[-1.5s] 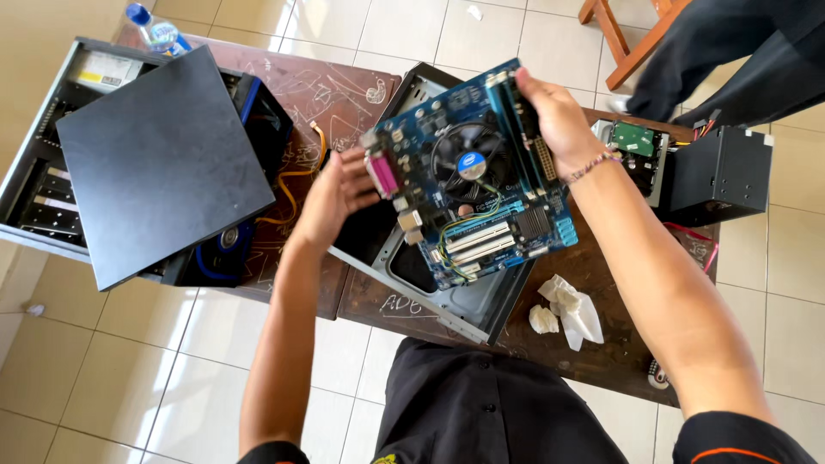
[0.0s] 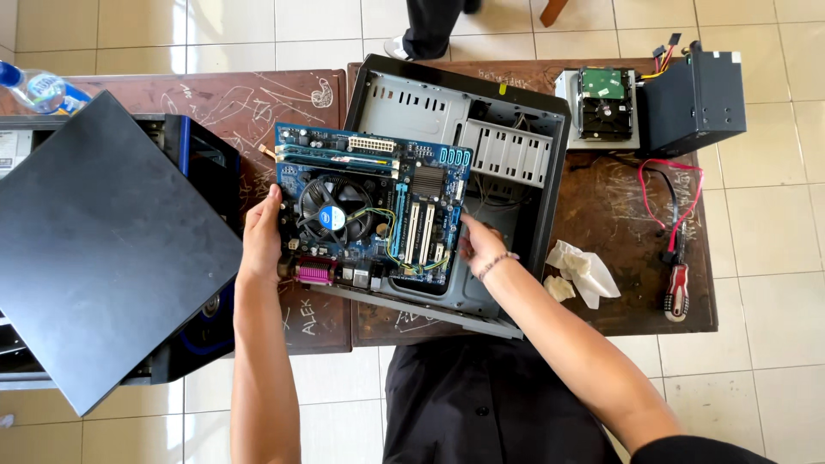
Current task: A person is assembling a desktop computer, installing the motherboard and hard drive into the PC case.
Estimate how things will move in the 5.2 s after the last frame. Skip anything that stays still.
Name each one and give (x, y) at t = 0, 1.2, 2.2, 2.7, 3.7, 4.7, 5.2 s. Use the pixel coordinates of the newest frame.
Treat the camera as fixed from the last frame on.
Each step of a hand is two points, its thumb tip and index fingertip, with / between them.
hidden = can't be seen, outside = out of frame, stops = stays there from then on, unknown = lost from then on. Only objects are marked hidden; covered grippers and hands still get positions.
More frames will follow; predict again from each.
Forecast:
blue motherboard with CPU fan: (371, 210) (368, 218) (374, 210) (398, 215) (434, 241) (435, 249) (437, 250)
left hand: (271, 185)/(288, 205) (265, 201)/(283, 214) (273, 201)/(291, 219) (303, 200)/(321, 211) (386, 214)/(370, 216) (385, 241)/(376, 247) (387, 240)/(380, 246)
right hand: (456, 215)/(466, 226) (489, 178)/(487, 173) (484, 173)/(485, 168) (492, 205)/(478, 204) (472, 234)/(485, 242) (476, 235)/(498, 233) (478, 241)/(504, 234)

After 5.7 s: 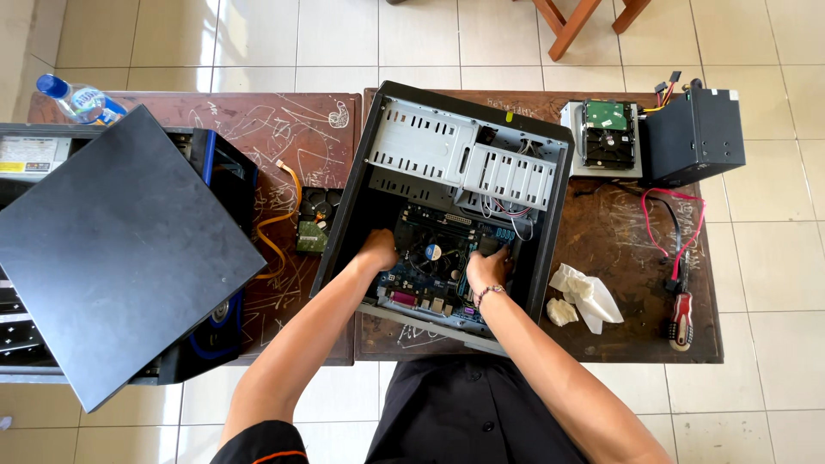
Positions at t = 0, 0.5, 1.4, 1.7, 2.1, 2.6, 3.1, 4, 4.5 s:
left hand: (393, 256)/(387, 250) (392, 254)/(386, 250) (397, 254)/(389, 250) (398, 254)/(389, 248) (397, 255)/(390, 247) (400, 270)/(388, 235) (403, 266)/(390, 237) (401, 264)/(397, 230) (396, 261)/(398, 230)
right hand: (476, 253)/(505, 248) (468, 245)/(463, 223) (470, 229)/(462, 226) (471, 231)/(464, 228) (474, 236)/(465, 230) (471, 248)/(463, 238) (475, 244)/(466, 234) (470, 243)/(467, 237) (468, 244)/(463, 237)

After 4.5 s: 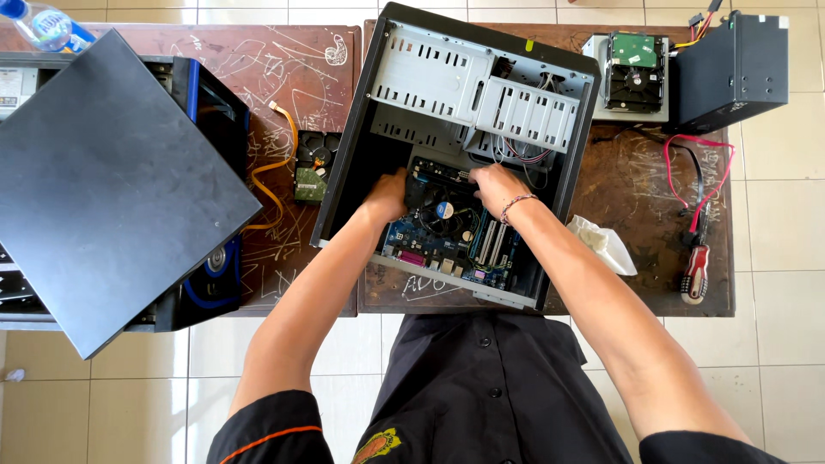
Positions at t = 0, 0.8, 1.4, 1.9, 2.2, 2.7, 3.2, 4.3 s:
left hand: (403, 214)/(405, 182) (404, 216)/(395, 189) (403, 210)/(398, 202) (408, 209)/(396, 199) (405, 209)/(393, 205) (406, 216)/(391, 206) (410, 215)/(395, 203) (405, 218)/(396, 189)
right hand: (479, 196)/(474, 188) (501, 182)/(497, 184) (510, 185)/(512, 192) stops

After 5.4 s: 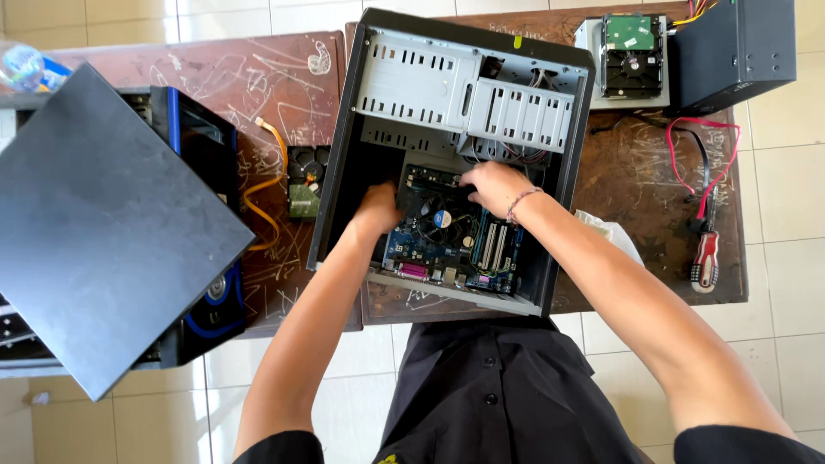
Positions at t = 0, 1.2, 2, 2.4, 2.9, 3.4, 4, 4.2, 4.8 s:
blue motherboard with CPU fan: (456, 231) (489, 223) stops
open black PC case: (455, 165) (460, 170) (484, 165) stops
left hand: (403, 215)/(395, 200) (354, 192)/(339, 163) (414, 240)/(399, 217) (406, 237)/(400, 226) (404, 236)/(401, 229) (406, 240)/(404, 234) (407, 240)/(404, 234) (410, 240)/(407, 232) (418, 237)/(410, 228)
right hand: (470, 199)/(464, 194) (570, 144)/(597, 104) (573, 220)/(606, 157) (598, 239)/(625, 168) (606, 241)/(625, 168) (603, 242)/(621, 173) (603, 240)/(621, 174) (596, 237)/(621, 177) (588, 225)/(611, 178)

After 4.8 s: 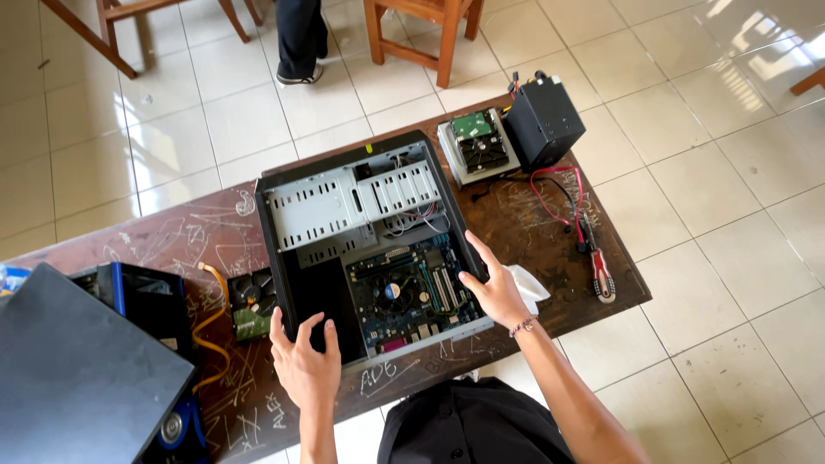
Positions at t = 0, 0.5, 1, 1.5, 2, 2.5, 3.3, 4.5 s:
hard drive with green circuit board: (478, 142) (478, 142) (478, 142) (478, 142) (478, 142) (475, 137) (474, 137) (495, 178)
left hand: (328, 323)/(323, 317) (349, 320)/(334, 306) (482, 331)/(473, 303) (478, 331)/(474, 318) (474, 312)/(471, 306) (466, 303)/(461, 298) (463, 299)/(457, 295) (446, 277)/(451, 275)
right hand: (461, 273)/(466, 233) (462, 270)/(467, 233) (464, 267)/(468, 242) (470, 258)/(468, 242) (491, 158)/(504, 144) (459, 160)/(489, 124) (460, 163)/(485, 126) (497, 190)/(496, 177)

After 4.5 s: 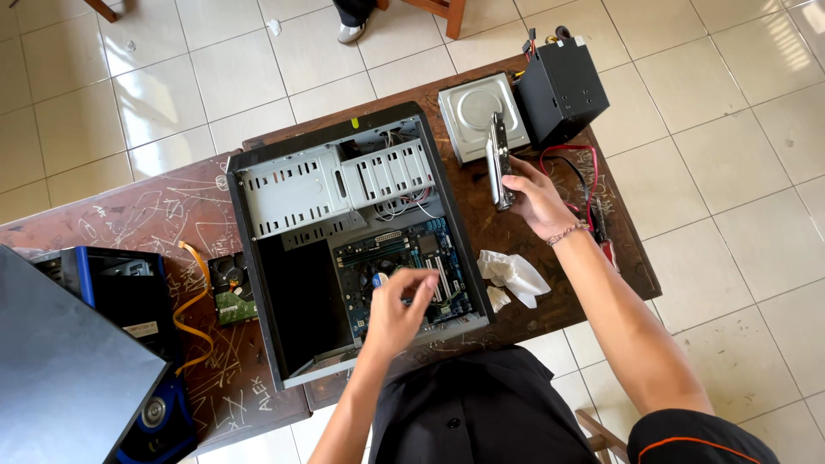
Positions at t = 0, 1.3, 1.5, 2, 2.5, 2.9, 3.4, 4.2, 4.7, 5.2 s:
hard drive with green circuit board: (499, 161) (462, 190) (446, 201) (413, 199) (427, 187) (392, 192) (405, 228) (424, 211) (417, 202) (413, 207)
left hand: (434, 279)/(441, 276) (472, 198)/(413, 162) (417, 192)/(403, 172) (368, 179)/(362, 162) (388, 215)/(390, 181) (318, 216)/(319, 165) (343, 234)/(350, 176) (431, 277)/(379, 155) (427, 263)/(388, 173) (441, 253)/(389, 179)
right hand: (499, 177)/(501, 160) (477, 227)/(472, 219) (456, 223)/(448, 207) (442, 200)/(412, 193) (410, 190)/(407, 163) (421, 189)/(414, 177) (426, 210)/(417, 208) (428, 226)/(413, 175) (428, 197)/(417, 192) (500, 252)/(506, 239)

